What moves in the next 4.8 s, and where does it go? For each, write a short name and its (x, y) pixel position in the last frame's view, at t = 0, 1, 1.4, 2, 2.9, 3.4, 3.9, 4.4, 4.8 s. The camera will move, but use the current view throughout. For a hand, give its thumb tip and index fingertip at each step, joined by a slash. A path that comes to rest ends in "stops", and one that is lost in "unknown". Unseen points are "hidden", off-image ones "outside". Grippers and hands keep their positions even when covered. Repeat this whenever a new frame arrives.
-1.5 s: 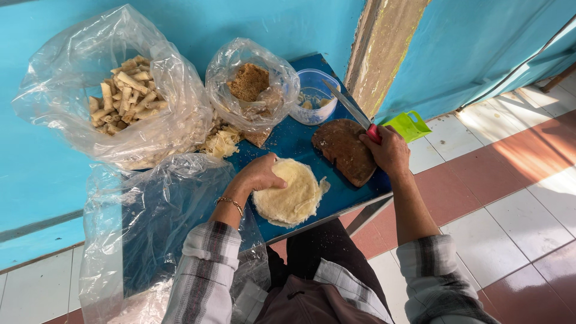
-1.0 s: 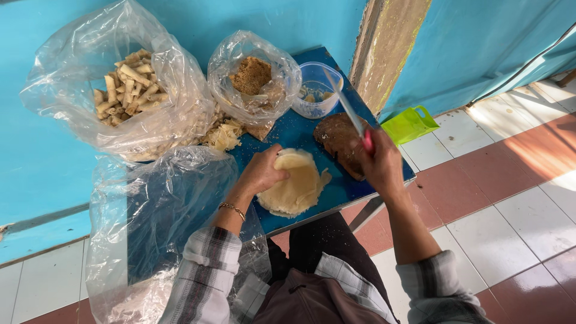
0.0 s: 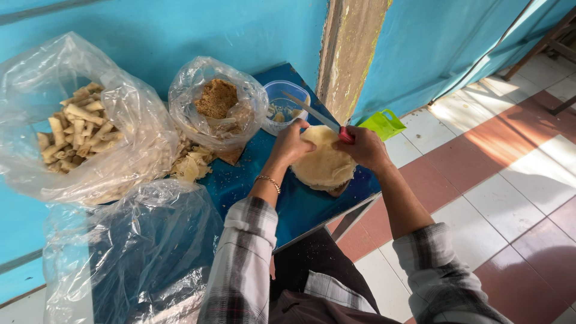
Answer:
knife with red handle: (328, 122) (324, 147) (336, 157) (384, 196) (335, 132) (328, 135) (331, 139) (355, 130) (397, 137)
stack of pale spring roll wrappers: (322, 158) (332, 163) (332, 163) (332, 163) (330, 172) (325, 173) (300, 172) (339, 164) (348, 158)
left hand: (336, 136)/(326, 104) (312, 145)/(337, 133) (324, 161)/(338, 140) (327, 165)/(337, 143) (332, 164)/(299, 159) (319, 162)/(306, 162) (305, 161)/(292, 161) (373, 170)/(368, 147) (374, 162)/(366, 149)
right hand: (318, 139)/(332, 129) (360, 166)/(330, 142) (373, 175)/(345, 152) (427, 230)/(402, 198) (320, 151)/(338, 145) (321, 165)/(331, 145) (322, 167)/(331, 141) (337, 164)/(344, 156) (366, 157)/(373, 157)

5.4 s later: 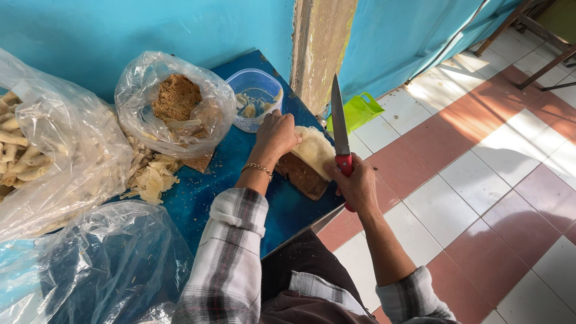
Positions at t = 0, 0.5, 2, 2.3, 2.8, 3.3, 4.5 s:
knife with red handle: (342, 144) (354, 138) (318, 166) (310, 171) (306, 172) (305, 173) (338, 148)
stack of pale spring roll wrappers: (314, 150) (326, 152) (299, 165) (299, 166) (304, 168) (303, 170) (298, 171)
left hand: (318, 134)/(303, 112) (344, 135)/(334, 118) (291, 170)/(274, 157) (291, 173)/(277, 162) (294, 178)/(312, 156) (291, 184)/(308, 160) (302, 178)/(277, 178)
right hand: (320, 162)/(334, 158) (328, 156)/(344, 137) (332, 188)/(326, 158) (338, 200)/(321, 171) (336, 205)/(317, 173) (336, 206)/(313, 172) (332, 176)/(339, 162)

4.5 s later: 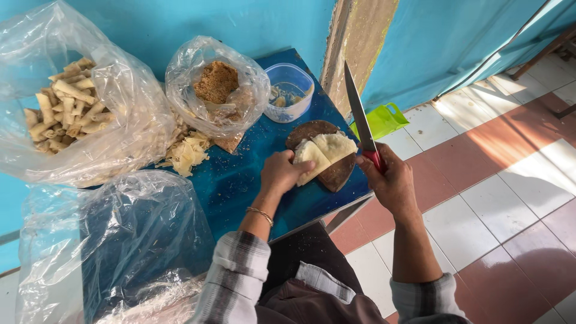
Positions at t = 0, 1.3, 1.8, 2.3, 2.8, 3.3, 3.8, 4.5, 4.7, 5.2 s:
knife with red handle: (364, 133) (360, 153) (352, 107) (310, 99) (285, 111) stops
stack of pale spring roll wrappers: (322, 155) (316, 148) (141, 236) (149, 239) (139, 236) (155, 246) (158, 218) (142, 237) (141, 238) (140, 243)
left hand: (328, 156)/(303, 156) (324, 152)/(311, 122) (143, 224)/(133, 201) (145, 229)/(148, 195) (132, 228)/(127, 197) (152, 256)/(138, 203) (133, 236)/(110, 193) (132, 233)/(116, 208) (132, 241)/(117, 222) (120, 230)/(109, 227)
right hand: (356, 159)/(364, 148) (361, 178)/(368, 156) (349, 126)/(357, 111) (294, 100)/(296, 89) (270, 173)/(256, 161) (232, 190)/(220, 167) (149, 239)/(150, 221) (148, 227)/(127, 231) (139, 228)/(128, 228) (108, 229)/(105, 225)

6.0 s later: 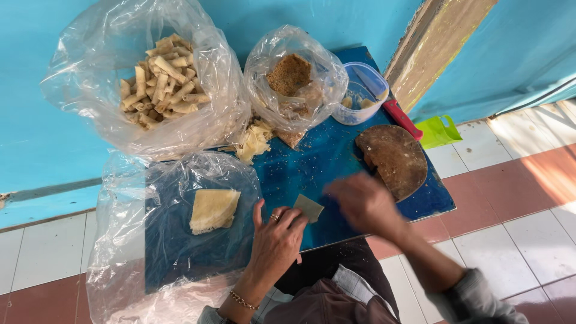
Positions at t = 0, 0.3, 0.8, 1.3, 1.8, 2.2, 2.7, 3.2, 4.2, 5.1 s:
left hand: (303, 227)/(306, 219) (300, 230)/(305, 219) (300, 230)/(304, 219) (301, 232)/(304, 219) (301, 234)/(304, 221) (301, 233)/(304, 221) (300, 231)/(304, 218) (297, 233)/(302, 219) (300, 222)/(298, 207) (304, 226)/(304, 214)
right hand: (340, 198)/(327, 188) (353, 129)/(355, 114) (356, 112)/(348, 107) (320, 202)/(300, 193) (325, 199)/(300, 192) (316, 128)/(309, 115) (283, 96)/(286, 91) (282, 77)/(290, 81) (336, 208)/(331, 201) (339, 209)/(330, 197)

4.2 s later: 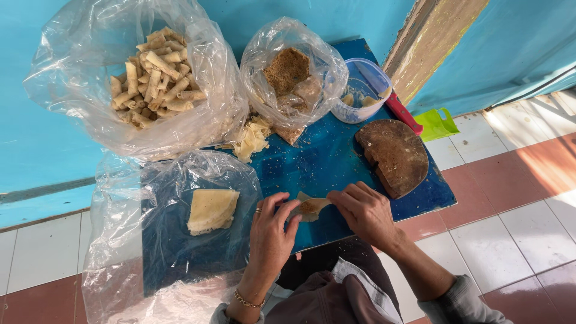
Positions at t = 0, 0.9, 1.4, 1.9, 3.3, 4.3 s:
single thin wrapper piece: (311, 208) (309, 206) (305, 207) (305, 207) (303, 205) (300, 202)
left hand: (301, 217)/(298, 203) (305, 221)/(304, 209) (293, 223)/(287, 219) (292, 221)/(285, 219) (301, 224)/(302, 211) (299, 213)/(297, 207)
right hand: (337, 203)/(331, 196) (340, 203)/(330, 192) (291, 77)/(286, 66) (321, 207)/(322, 199) (312, 220)/(311, 205) (305, 208)/(301, 203)

